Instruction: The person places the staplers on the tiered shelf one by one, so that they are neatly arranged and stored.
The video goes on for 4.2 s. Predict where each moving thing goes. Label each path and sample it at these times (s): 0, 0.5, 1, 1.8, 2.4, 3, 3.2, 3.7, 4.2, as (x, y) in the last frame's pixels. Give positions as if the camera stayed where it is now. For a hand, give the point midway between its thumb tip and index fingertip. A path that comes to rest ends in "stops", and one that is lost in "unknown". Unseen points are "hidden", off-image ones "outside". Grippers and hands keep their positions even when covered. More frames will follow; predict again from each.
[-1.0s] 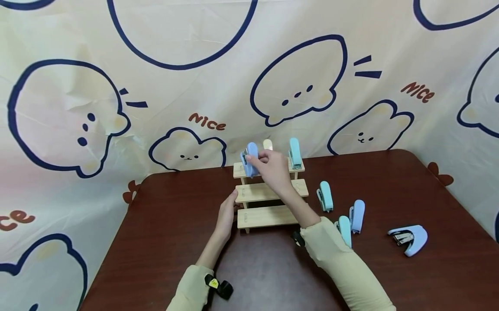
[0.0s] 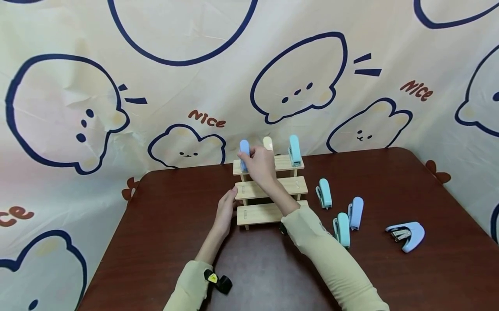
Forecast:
right hand: (235, 156) (235, 157) (232, 157) (233, 151) (269, 149) (310, 163) (314, 164) (320, 170) (322, 170)

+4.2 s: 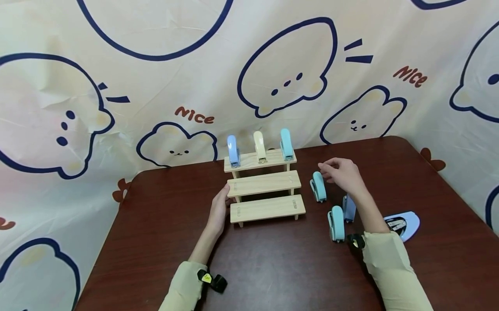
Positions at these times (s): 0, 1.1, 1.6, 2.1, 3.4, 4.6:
teal stapler: (318, 186) (319, 187) (318, 187) (319, 187) (313, 171) (300, 173)
right hand: (315, 164) (312, 175) (311, 180) (310, 180) (310, 161) (296, 164)

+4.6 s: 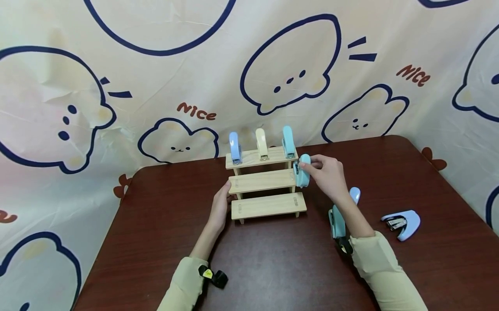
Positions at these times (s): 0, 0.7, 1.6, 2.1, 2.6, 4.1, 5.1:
periwinkle blue stapler: (354, 196) (354, 196) (354, 196) (354, 196) (354, 196) (354, 196) (352, 209)
right hand: (298, 162) (294, 162) (292, 163) (298, 160) (314, 153) (346, 173) (346, 193)

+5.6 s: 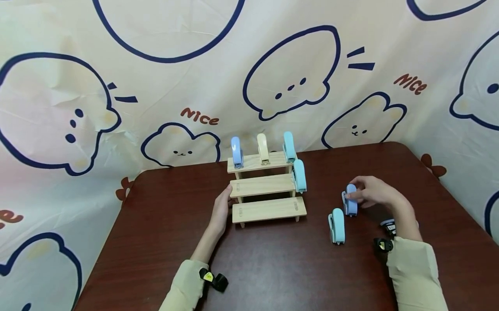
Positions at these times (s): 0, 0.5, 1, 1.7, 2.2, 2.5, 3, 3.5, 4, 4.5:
periwinkle blue stapler: (350, 200) (350, 196) (346, 196) (346, 194) (346, 179) (347, 172) (344, 157) (326, 151) (299, 156) (278, 170)
right hand: (342, 191) (343, 190) (340, 191) (339, 190) (341, 175) (344, 167) (345, 151) (325, 142) (294, 151) (271, 168)

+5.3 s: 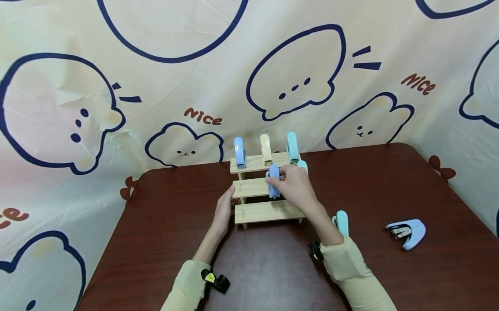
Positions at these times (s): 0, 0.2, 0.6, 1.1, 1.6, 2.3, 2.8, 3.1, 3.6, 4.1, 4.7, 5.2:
teal stapler: (342, 223) (342, 223) (342, 223) (342, 223) (342, 223) (342, 223) (342, 223) (342, 223) (342, 223) (342, 223) (345, 231) (342, 210)
right hand: (266, 182) (267, 182) (266, 181) (264, 178) (263, 180) (269, 171) (297, 159) (316, 161) (330, 183) (326, 212) (329, 222) (329, 199)

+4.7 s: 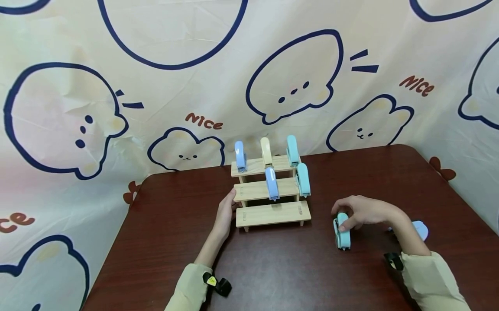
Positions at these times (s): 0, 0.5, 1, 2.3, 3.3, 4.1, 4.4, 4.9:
teal stapler: (342, 231) (340, 210) (341, 204) (340, 186) (320, 166) (279, 166) (260, 169) (239, 183)
right hand: (330, 224) (330, 201) (334, 202) (335, 185) (318, 162) (277, 163) (256, 167) (234, 182)

